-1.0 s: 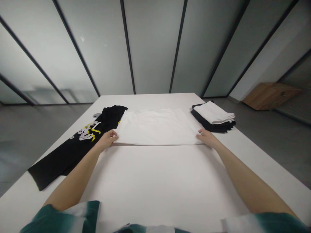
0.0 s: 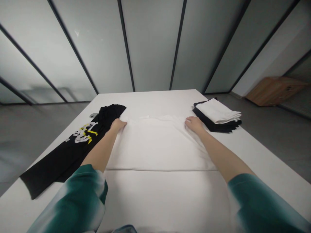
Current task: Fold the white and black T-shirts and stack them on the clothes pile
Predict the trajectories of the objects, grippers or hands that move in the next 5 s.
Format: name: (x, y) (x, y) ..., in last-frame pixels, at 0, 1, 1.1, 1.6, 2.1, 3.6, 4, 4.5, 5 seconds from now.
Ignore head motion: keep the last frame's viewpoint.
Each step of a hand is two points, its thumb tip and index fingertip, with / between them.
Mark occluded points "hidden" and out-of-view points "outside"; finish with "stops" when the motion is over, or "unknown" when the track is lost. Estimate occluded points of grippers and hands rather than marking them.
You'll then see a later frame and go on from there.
white T-shirt: (158, 140) (158, 137) (157, 137) (159, 137) (156, 132) (160, 134) (160, 134) (161, 128) (162, 114)
left hand: (126, 124)/(121, 123) (123, 118)/(125, 115) (125, 119)/(125, 115) (144, 129)/(142, 122) (143, 127)/(136, 122) (141, 124)/(138, 124) (140, 121)/(136, 117) (135, 104)/(134, 102) (133, 86)/(132, 84)
right hand: (186, 122)/(185, 120) (189, 119)/(192, 115) (188, 121)/(192, 117) (171, 145)/(174, 135) (174, 136)/(172, 127) (183, 127)/(186, 127) (185, 125)/(185, 123) (196, 106)/(198, 107) (200, 87)/(203, 87)

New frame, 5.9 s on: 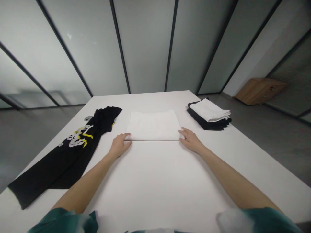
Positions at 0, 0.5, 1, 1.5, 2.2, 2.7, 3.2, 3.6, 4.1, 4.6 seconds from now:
white T-shirt: (154, 126) (155, 128) (154, 131) (154, 128) (154, 127) (154, 130) (154, 133) stops
left hand: (130, 141)/(130, 136) (127, 125)/(129, 126) (147, 134)/(141, 128) (150, 136)/(147, 131) (143, 146)/(144, 146) (135, 135)/(135, 135) (137, 123)/(137, 123) (150, 134)/(147, 124) (146, 136)/(144, 129) (138, 131)/(136, 126)
right hand: (181, 137)/(178, 131) (165, 149)/(165, 153) (169, 135)/(166, 129) (164, 145)/(162, 141) (169, 145)/(164, 141) (180, 135)/(177, 135) (168, 122)/(168, 124) (161, 132)/(160, 124) (164, 136)/(163, 130) (172, 129)/(171, 127)

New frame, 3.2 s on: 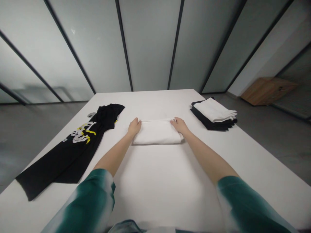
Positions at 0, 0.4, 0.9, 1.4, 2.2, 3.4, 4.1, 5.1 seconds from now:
white T-shirt: (157, 132) (158, 131) (158, 133) (157, 133) (156, 133) (227, 115) (223, 95) (217, 110)
left hand: (140, 122)/(140, 121) (153, 133)/(150, 123) (149, 135)/(147, 128) (141, 129)/(139, 124) (136, 126)/(132, 123) (137, 127)/(135, 124) stops
right hand: (171, 121)/(172, 123) (164, 131)/(163, 123) (167, 135)/(166, 129) (175, 129)/(174, 126) (170, 129)/(176, 127) (232, 111)/(239, 110) (227, 110)/(232, 109) (185, 120)/(187, 124)

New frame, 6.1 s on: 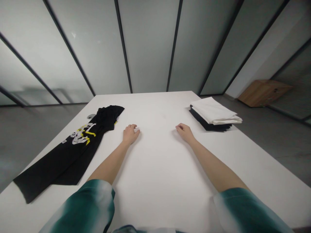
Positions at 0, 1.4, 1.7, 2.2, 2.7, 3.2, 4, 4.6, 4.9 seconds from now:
black printed T-shirt: (78, 142) (135, 130) (151, 130) (149, 132) (149, 132) (150, 133) (151, 133) (154, 132) (151, 120)
left hand: (138, 130)/(136, 126) (157, 135)/(161, 135) (139, 120)/(141, 119) (125, 119)/(125, 120) (129, 126)/(128, 123) (141, 132)/(139, 131) (142, 126)/(140, 129) (134, 134)/(132, 132) (138, 107)/(139, 103)
right hand: (176, 127)/(177, 130) (177, 126)/(177, 127) (183, 126)/(179, 124) (179, 130)/(177, 128) (184, 130)/(182, 129) (184, 128)/(183, 124) (188, 126)/(189, 124) (191, 124)/(188, 125) (181, 106)/(181, 101)

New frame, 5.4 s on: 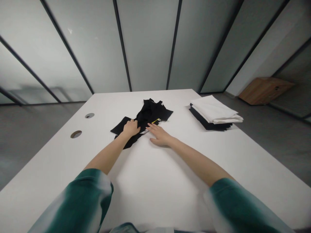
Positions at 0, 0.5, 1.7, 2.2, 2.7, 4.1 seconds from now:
black printed T-shirt: (145, 120) (141, 127) (154, 130) (155, 130) (155, 145) (156, 141)
left hand: (140, 128)/(137, 125) (136, 125)/(137, 128) (120, 127)/(118, 126) (142, 129)/(142, 125) (137, 137)/(130, 133) (139, 124)/(134, 118)
right hand: (151, 139)/(146, 129) (174, 129)/(173, 132) (194, 121)/(196, 118) (165, 131)/(166, 125) (172, 136)/(172, 135) (169, 121)/(172, 115)

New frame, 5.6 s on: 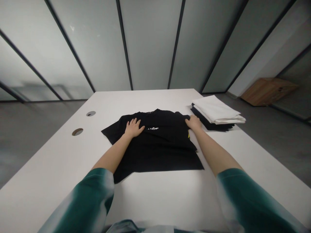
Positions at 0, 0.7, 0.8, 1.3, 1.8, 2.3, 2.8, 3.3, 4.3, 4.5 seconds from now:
right hand: (187, 119)/(190, 118) (177, 112)/(174, 109) (169, 114)/(166, 112) (164, 127)/(165, 120) (166, 123)/(167, 119) (183, 121)/(181, 123) (182, 122)/(180, 124) (182, 123)/(180, 125) (170, 115)/(171, 114) (171, 113)/(171, 114)

